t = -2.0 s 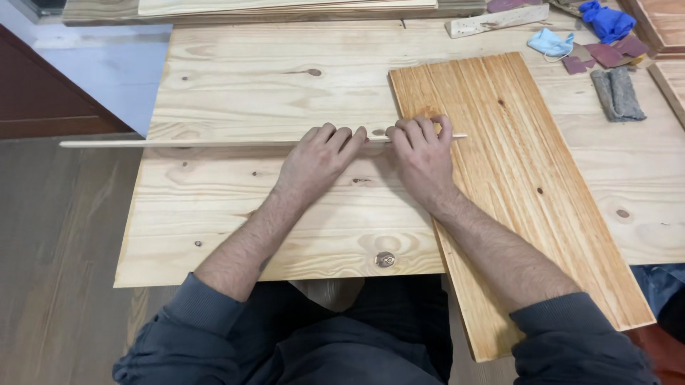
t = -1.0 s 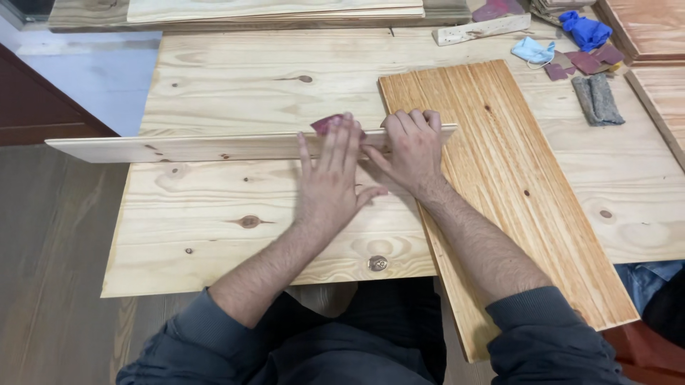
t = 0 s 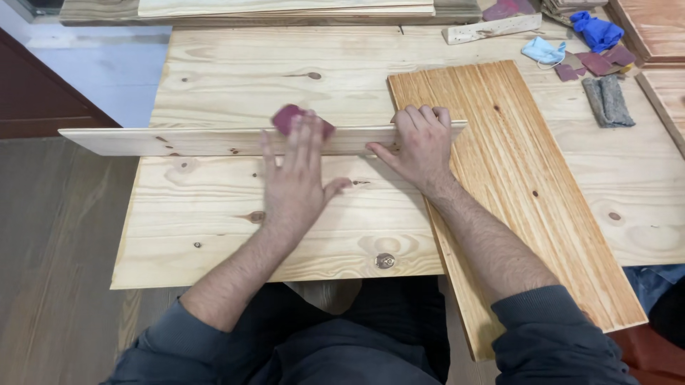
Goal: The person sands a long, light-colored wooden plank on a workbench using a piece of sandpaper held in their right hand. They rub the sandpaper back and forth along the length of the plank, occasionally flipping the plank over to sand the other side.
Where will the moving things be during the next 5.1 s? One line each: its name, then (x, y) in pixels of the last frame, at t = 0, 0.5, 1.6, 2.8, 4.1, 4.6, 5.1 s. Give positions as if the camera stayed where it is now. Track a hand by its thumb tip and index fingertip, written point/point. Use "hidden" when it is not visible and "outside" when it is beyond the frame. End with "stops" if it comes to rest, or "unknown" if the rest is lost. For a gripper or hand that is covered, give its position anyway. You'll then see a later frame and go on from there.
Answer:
long light pine plank: (263, 140) (265, 140) (272, 141) (274, 132) (276, 144) stops
maroon sandpaper piece: (301, 124) (229, 123) (117, 129) (279, 114) (322, 129) (340, 128) (330, 134)
left hand: (353, 182)/(317, 120) (290, 153)/(236, 107) (191, 131)/(129, 114) (315, 177)/(292, 111) (279, 138)/(263, 113) (285, 143)/(266, 113) (286, 147)/(269, 113)
right hand: (370, 146)/(395, 125) (373, 146)/(395, 126) (370, 146)/(395, 124) (370, 140)/(387, 108) (296, 180)/(306, 135) (303, 164)/(333, 116) (293, 182)/(322, 126)

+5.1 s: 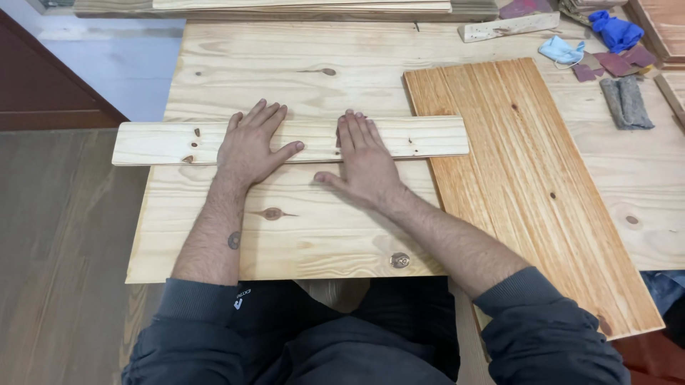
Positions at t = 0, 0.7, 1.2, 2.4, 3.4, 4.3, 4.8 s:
maroon sandpaper piece: (350, 130) (341, 130) (351, 124) (334, 135) (354, 120) (355, 122) (369, 127)
left hand: (304, 143)/(287, 108) (305, 167)/(294, 112) stops
right hand: (311, 178)/(341, 123) (310, 175)/(332, 123) (318, 161)/(344, 113) (305, 197)/(324, 139) (319, 160)/(345, 116) (323, 155)/(351, 111) (331, 174)/(362, 129)

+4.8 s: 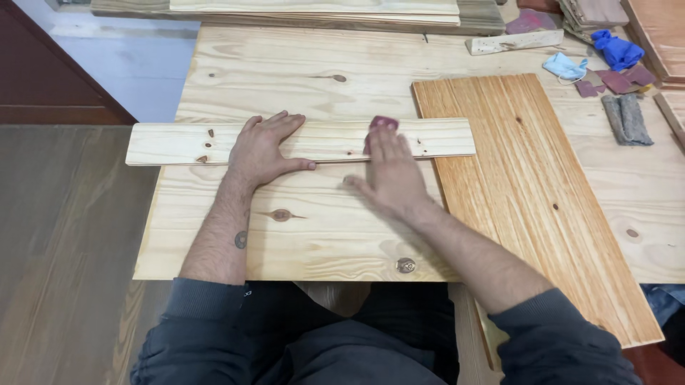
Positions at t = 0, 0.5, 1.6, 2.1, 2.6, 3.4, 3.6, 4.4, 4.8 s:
maroon sandpaper piece: (381, 134) (404, 150) (401, 124) (375, 130) (362, 134) (340, 147) (337, 140) (336, 138) (316, 136)
left hand: (316, 165)/(304, 118) (315, 168)/(303, 120) (315, 166)/(302, 113) (317, 168)/(303, 113) (317, 168)/(303, 115) (329, 149)/(317, 106) (383, 178)/(356, 135) (380, 158)/(343, 121) (365, 150)/(321, 120)
right hand: (342, 178)/(372, 135) (368, 197)/(398, 151) (364, 154)/(399, 116) (336, 166)/(369, 122) (320, 187)/(354, 135) (368, 130)/(390, 96) (379, 134)/(395, 109) stops

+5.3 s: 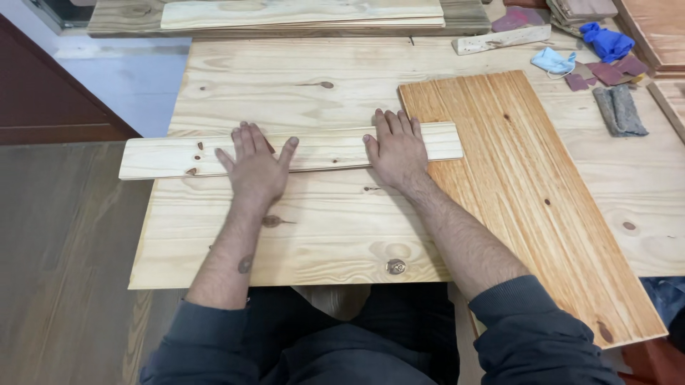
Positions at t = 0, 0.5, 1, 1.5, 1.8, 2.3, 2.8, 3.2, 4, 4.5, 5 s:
maroon sandpaper piece: (256, 142) (293, 148) (326, 163) (314, 152) (326, 161) (265, 144) (209, 149) (216, 153) (198, 161) (330, 155) (351, 140)
left hand: (294, 139)/(253, 127) (341, 164)/(301, 134) (373, 190)/(337, 149) (355, 170)/(322, 136) (368, 186)/(336, 149) (303, 151)/(267, 129) (249, 148)/(206, 135) (261, 156)/(216, 137) (246, 165)/(201, 147) (359, 184)/(340, 137) (305, 164)/(291, 128)
right hand: (366, 137)/(378, 113) (365, 137)/(376, 114) (365, 137)/(375, 114) (365, 138)/(376, 113) (365, 138)/(376, 113) (366, 138)/(377, 113) (365, 138)/(376, 112) (365, 138)/(376, 114) (365, 138)/(376, 114) (365, 137)/(378, 107) (320, 169)/(349, 126)

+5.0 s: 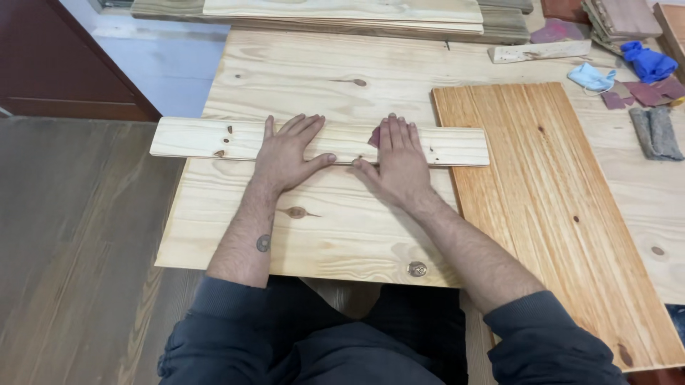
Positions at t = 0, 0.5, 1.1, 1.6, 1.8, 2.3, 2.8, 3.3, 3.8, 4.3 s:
maroon sandpaper piece: (384, 137) (375, 154) (434, 140) (462, 144) (420, 164) (386, 158) (384, 151) (387, 145) (399, 136) (404, 134)
right hand: (352, 163)/(384, 123) (334, 203)/(366, 150) (394, 164)/(433, 130) (413, 162)/(470, 136) (362, 201)/(413, 156) (350, 199)/(378, 154) (350, 191)/(376, 146) (352, 182)/(379, 139) (364, 165)/(395, 125) (372, 157)/(404, 121)

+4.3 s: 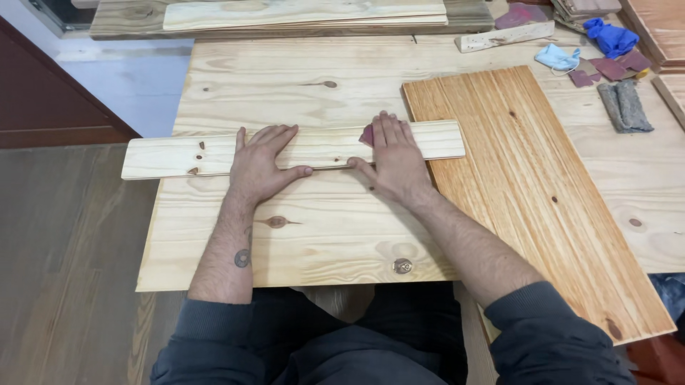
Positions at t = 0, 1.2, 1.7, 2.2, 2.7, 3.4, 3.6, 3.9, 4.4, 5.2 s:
maroon sandpaper piece: (376, 134) (330, 171) (330, 164) (341, 146) (287, 140) (328, 158) (217, 140) (293, 164) (258, 168) (145, 160)
left hand: (313, 170)/(296, 128) (313, 172)/(296, 129) (313, 171)/(297, 128) (346, 153)/(337, 116) (335, 145)/(292, 124) (378, 189)/(344, 153) (271, 135)/(231, 127) (342, 189)/(307, 153) (304, 186)/(270, 154) (194, 140)/(146, 147)
right hand: (347, 159)/(375, 121) (304, 232)/(321, 164) (305, 218)/(320, 157) (378, 131)/(394, 98) (383, 134)/(396, 110) (379, 136)/(393, 112) (380, 136)/(396, 112) (379, 136)/(394, 112) (378, 137)/(392, 115) (378, 136)/(390, 119)

